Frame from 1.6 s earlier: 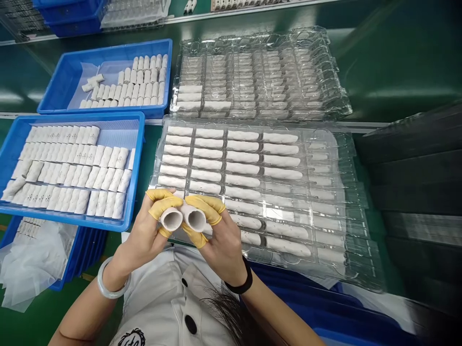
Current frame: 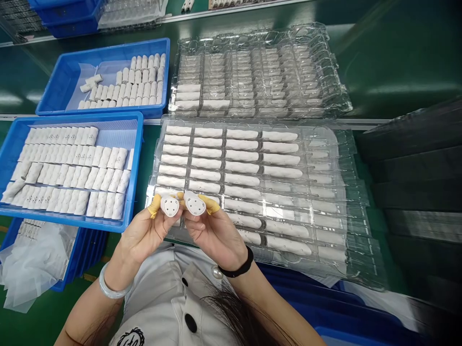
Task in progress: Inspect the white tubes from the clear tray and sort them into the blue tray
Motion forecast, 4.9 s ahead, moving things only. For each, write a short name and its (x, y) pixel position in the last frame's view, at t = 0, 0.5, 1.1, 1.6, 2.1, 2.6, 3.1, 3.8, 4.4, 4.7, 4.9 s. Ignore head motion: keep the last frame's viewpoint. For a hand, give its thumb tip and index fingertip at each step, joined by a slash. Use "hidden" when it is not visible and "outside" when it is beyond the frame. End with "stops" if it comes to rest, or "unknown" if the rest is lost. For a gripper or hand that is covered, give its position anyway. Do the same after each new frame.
white tube: (170, 206) (160, 209) (159, 208) (163, 211) (161, 210) (163, 208) (163, 208) (161, 209) (163, 207) stops
white tube: (194, 204) (193, 210) (191, 210) (201, 213) (200, 214) (196, 211) (192, 209) (194, 221) (191, 214) (198, 216) (195, 215)
left hand: (159, 197)/(173, 189) (156, 185)/(172, 180) (154, 186)/(172, 187) (157, 189)/(170, 187) (169, 201)/(171, 187) (157, 187)/(172, 194) (156, 185)/(174, 193) (160, 187)/(176, 194) (157, 186)/(173, 194) (161, 188)/(177, 194) (155, 189)/(175, 197)
right hand: (193, 194)/(186, 196) (200, 193)/(177, 197) (197, 194)/(181, 202) (199, 197)/(186, 200) (196, 199)/(184, 207) (197, 200)/(183, 193) (197, 196)/(185, 200) (189, 210)/(185, 211) (200, 193)/(185, 196) (207, 194)/(188, 200) (215, 183)/(181, 190)

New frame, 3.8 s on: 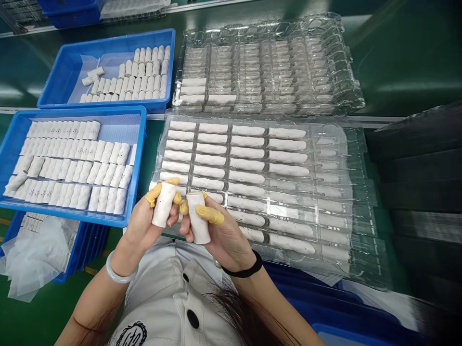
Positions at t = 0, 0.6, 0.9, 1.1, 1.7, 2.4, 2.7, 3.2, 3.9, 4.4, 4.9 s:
white tube: (164, 205) (168, 203) (172, 204) (168, 202) (169, 203) (174, 203) (194, 208) (332, 175) (306, 169) stops
white tube: (199, 217) (196, 210) (204, 212) (200, 211) (198, 208) (200, 213) (206, 216) (309, 191) (284, 194) (287, 193) (295, 182)
left hand: (164, 183)/(179, 190) (161, 181)/(176, 190) (165, 184)/(181, 190) (158, 184)/(178, 193) (161, 185)/(175, 192) (165, 185)/(183, 186) (184, 191)/(189, 186) (178, 198)/(181, 195) (143, 178)/(145, 175) (135, 159)/(130, 152) (140, 155)/(132, 153)
right hand: (193, 206)/(189, 207) (205, 189)/(189, 192) (213, 190)/(192, 196) (220, 180)/(185, 186) (207, 190)/(186, 180) (188, 206)/(189, 197) (184, 210)/(188, 197) (298, 189)/(291, 172) (290, 200)/(277, 182) (289, 201)/(282, 187) (300, 188)/(294, 178)

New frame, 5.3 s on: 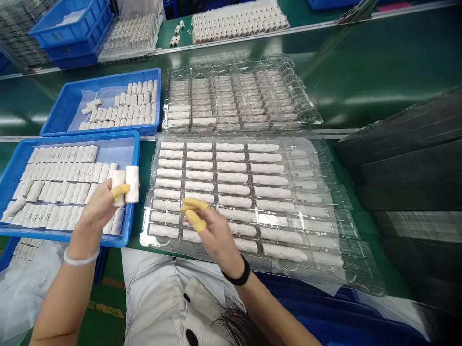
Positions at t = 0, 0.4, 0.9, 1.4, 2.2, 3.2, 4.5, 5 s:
white tube: (118, 187) (164, 220) (165, 222) (163, 220) (169, 216) (165, 220) stops
white tube: (132, 184) (182, 222) (182, 222) (181, 219) (189, 214) (192, 220) (192, 227) (194, 224)
left hand: (137, 185)/(132, 187) (166, 229)/(176, 211) (170, 231)/(174, 209) (171, 231)/(174, 211) (155, 210)/(168, 204) (157, 205)/(169, 205) (159, 203)/(173, 200) (159, 203)/(174, 204)
right hand: (189, 211)/(184, 201) (177, 227)/(173, 214) (180, 226)/(177, 208) (176, 229)/(175, 215) (189, 205)/(183, 209) (195, 211)/(187, 204) (193, 208)/(179, 197) (194, 205)/(184, 197)

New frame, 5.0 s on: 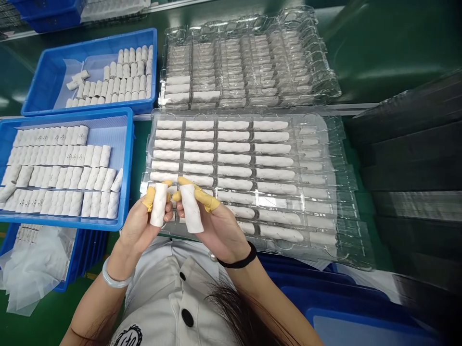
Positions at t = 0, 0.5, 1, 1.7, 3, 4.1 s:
white tube: (159, 205) (160, 205) (157, 202) (161, 205) (158, 205) (169, 204)
white tube: (191, 209) (190, 205) (191, 203) (188, 206) (193, 214) (210, 211)
left hand: (155, 186)/(171, 188) (153, 186)/(173, 194) (151, 183)/(172, 188) (155, 184)/(175, 192) (152, 186)/(171, 190) (166, 189)/(176, 186)
right hand: (192, 187)/(181, 179) (201, 177)/(183, 174) (195, 183)/(177, 181) (195, 184)/(178, 185) (194, 189)/(185, 192) (190, 198)/(189, 188)

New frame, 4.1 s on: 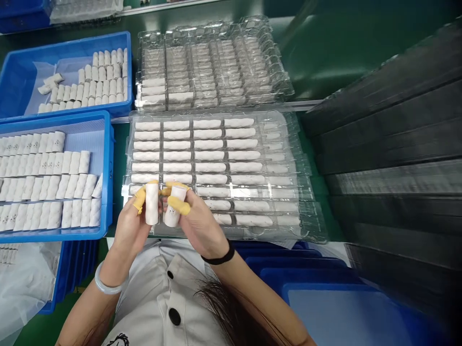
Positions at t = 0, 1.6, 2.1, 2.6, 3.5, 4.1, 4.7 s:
white tube: (152, 204) (246, 191) stops
white tube: (175, 206) (292, 228) (286, 224) (280, 220) (289, 222) stops
white tube: (90, 186) (90, 186) (90, 186) (92, 186) (142, 212) stops
white tube: (98, 186) (98, 186) (98, 186) (101, 184) (159, 216) (164, 213) (162, 213)
left hand: (146, 189)/(156, 186) (78, 180)/(80, 172) (90, 184)/(91, 178) (107, 191)/(100, 175) (152, 216)/(156, 196) stops
right hand: (167, 196)/(168, 187) (292, 230)/(281, 214) unknown

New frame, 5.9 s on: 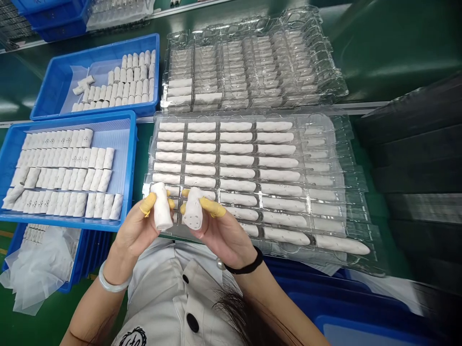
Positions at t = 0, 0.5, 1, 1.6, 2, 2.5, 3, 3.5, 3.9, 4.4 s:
white tube: (193, 209) (195, 206) (194, 206) (194, 206) (201, 213) (200, 211) (196, 210) (201, 215) (193, 210) (190, 209)
left hand: (159, 190)/(168, 195) (161, 196)/(170, 195) (158, 198)/(169, 194) (157, 199)/(169, 194) (161, 196)/(174, 193) (159, 191)/(177, 205) (155, 189)/(177, 198) (166, 192)/(177, 199) (161, 188)/(179, 197) (160, 186)/(178, 190)
right hand: (193, 198)/(185, 198) (193, 195)/(187, 199) (191, 195)/(187, 196) (191, 195)/(187, 197) (202, 204)/(191, 198) (213, 186)/(184, 183) (208, 186)/(183, 185) (198, 202)/(195, 206) (211, 184)/(187, 189) (204, 190)/(189, 181)

